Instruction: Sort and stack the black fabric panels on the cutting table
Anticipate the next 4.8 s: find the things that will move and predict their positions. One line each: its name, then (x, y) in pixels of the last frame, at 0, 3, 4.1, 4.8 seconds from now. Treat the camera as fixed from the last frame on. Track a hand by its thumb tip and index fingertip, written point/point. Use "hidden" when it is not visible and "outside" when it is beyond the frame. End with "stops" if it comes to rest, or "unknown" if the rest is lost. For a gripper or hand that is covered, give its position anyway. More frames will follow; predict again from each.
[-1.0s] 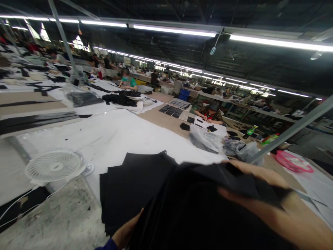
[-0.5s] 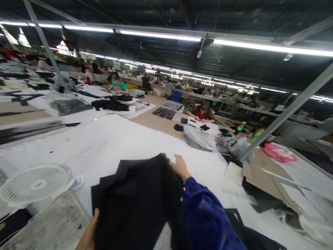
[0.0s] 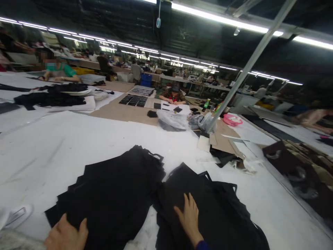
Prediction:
stack of black fabric panels: (208, 215) outside (208, 184) (196, 166)
left hand: (85, 215)/(68, 212) (179, 223)/(181, 209) unknown
right hand: (178, 205)/(186, 195) outside (187, 188)/(187, 185) (202, 201)/(193, 197)

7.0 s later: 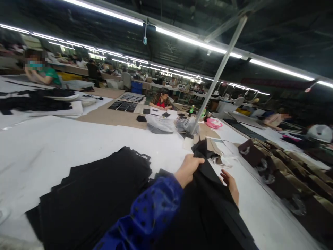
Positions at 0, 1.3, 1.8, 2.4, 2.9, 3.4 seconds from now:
stack of black fabric panels: (203, 208) (178, 204) (177, 197) (175, 202) (176, 202) (178, 208)
right hand: (217, 177)/(221, 169) (178, 186)/(179, 176) (180, 188)/(179, 186) (176, 186)/(176, 176) (178, 188)/(177, 180) (194, 204)/(182, 200)

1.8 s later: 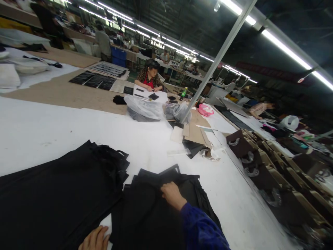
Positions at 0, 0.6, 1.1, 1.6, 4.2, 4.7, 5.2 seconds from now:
stack of black fabric panels: (159, 212) (157, 215) (157, 217) (158, 243) outside (162, 231) (168, 230)
right hand: (164, 198)/(163, 196) (159, 194)/(161, 180) (162, 198)/(161, 185) (181, 235)/(164, 229) (236, 193)/(231, 190) (218, 247)/(215, 239) (215, 238)/(210, 229)

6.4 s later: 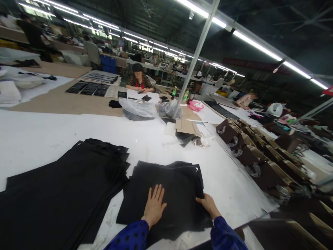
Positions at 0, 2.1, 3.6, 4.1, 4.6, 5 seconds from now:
stack of black fabric panels: (62, 194) (62, 194) hidden (81, 193) (117, 206) (96, 200)

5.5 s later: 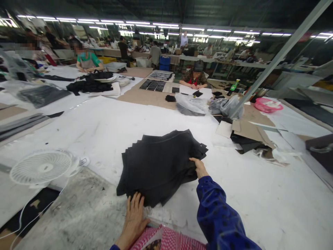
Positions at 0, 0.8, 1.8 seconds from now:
left hand: (145, 215)/(145, 197) (121, 222)/(120, 203) (129, 221)/(133, 208)
right hand: (190, 158)/(191, 159) (188, 164)/(187, 163) (187, 145)/(186, 144)

